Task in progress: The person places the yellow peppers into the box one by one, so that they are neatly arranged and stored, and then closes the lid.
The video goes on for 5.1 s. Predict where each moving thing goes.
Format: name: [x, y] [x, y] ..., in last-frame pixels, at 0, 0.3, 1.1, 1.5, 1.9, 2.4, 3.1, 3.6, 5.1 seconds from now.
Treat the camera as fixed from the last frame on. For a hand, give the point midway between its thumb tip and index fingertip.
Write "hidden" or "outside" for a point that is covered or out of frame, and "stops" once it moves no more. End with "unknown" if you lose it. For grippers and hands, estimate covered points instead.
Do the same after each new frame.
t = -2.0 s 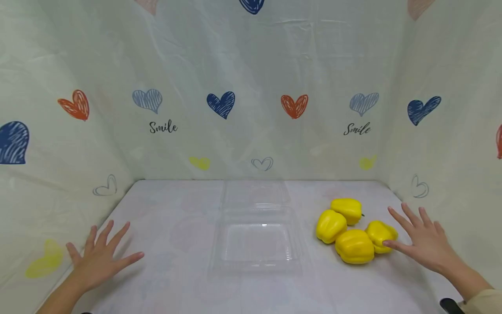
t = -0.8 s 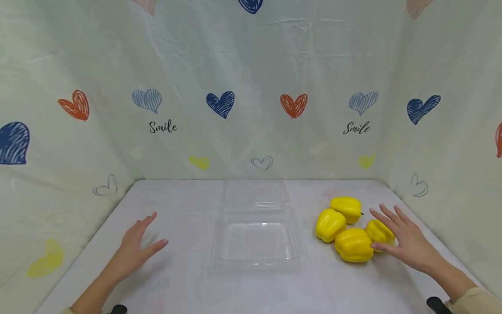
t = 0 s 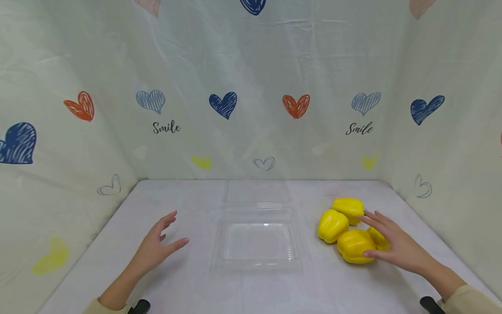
yellow bell pepper: [356, 246] [356, 246] [356, 246] [356, 246] [356, 247] [354, 248] [348, 248] [341, 242] [309, 224]
left hand: [177, 227] [184, 227] [202, 231] [213, 234] [217, 237] stops
right hand: [361, 237] [357, 240] [350, 246] [348, 249] [350, 252] [350, 251] [344, 250] [337, 244] [306, 224]

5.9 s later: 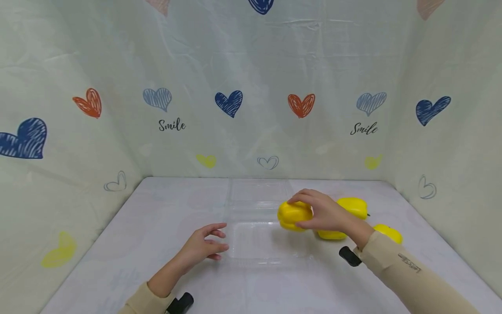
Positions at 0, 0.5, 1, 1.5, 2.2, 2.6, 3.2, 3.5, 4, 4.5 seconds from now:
yellow bell pepper: [296, 215] [280, 211] [263, 207] [249, 213] [245, 224] stops
right hand: [290, 216] [275, 211] [258, 208] [243, 214] [238, 226] [241, 223] [256, 213] [267, 210] [282, 209] [296, 214]

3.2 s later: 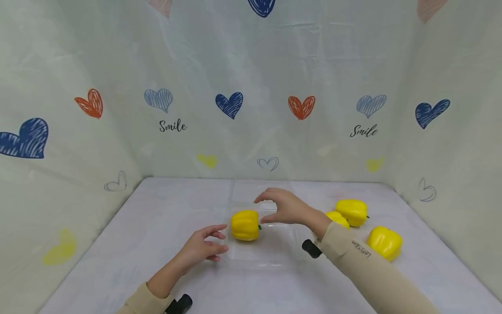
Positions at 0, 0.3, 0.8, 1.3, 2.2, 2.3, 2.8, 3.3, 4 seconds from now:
yellow bell pepper: [336, 220] [336, 220] [336, 220] [336, 220] [336, 220] [336, 220] [333, 227] [331, 228] [324, 223]
right hand: [256, 214] [266, 211] [281, 211] [295, 215] [321, 227] [323, 228] [329, 231] [328, 229] [322, 223]

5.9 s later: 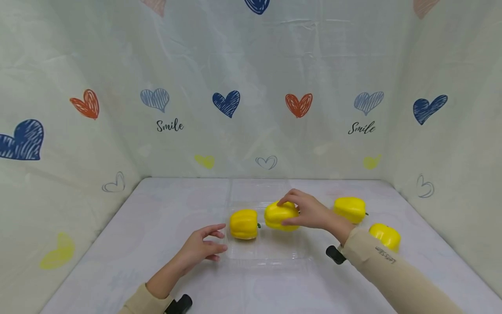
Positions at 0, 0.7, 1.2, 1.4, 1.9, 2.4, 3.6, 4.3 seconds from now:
yellow bell pepper: [282, 215] [277, 224] stops
yellow bell pepper: [384, 237] [384, 237] [384, 237] [384, 237] [384, 237] [384, 237] [380, 243] [375, 245]
right hand: [278, 217] [274, 225] [276, 225] [280, 220] [301, 217] [324, 221] [369, 237] [375, 247]

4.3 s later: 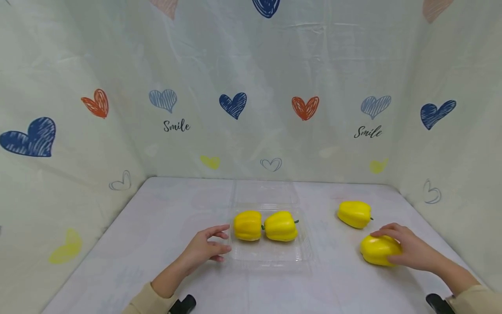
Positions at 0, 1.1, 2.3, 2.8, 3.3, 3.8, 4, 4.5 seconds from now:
yellow bell pepper: [381, 249] [347, 236] [310, 228] [293, 229] [274, 232] [257, 239] [252, 243] [250, 247]
right hand: [380, 252] [347, 237] [310, 229] [293, 229] [272, 233] [254, 241] [250, 245] [246, 250]

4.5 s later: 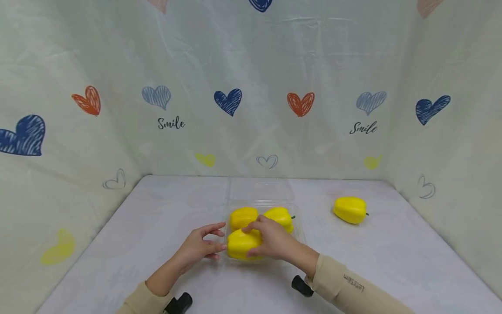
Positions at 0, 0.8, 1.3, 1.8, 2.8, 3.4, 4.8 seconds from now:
yellow bell pepper: [350, 209] [350, 209] [350, 209] [350, 209] [350, 209] [350, 210] [327, 218]
right hand: [242, 247] [266, 236] [289, 230] [308, 221] [346, 211] [352, 212] [331, 224]

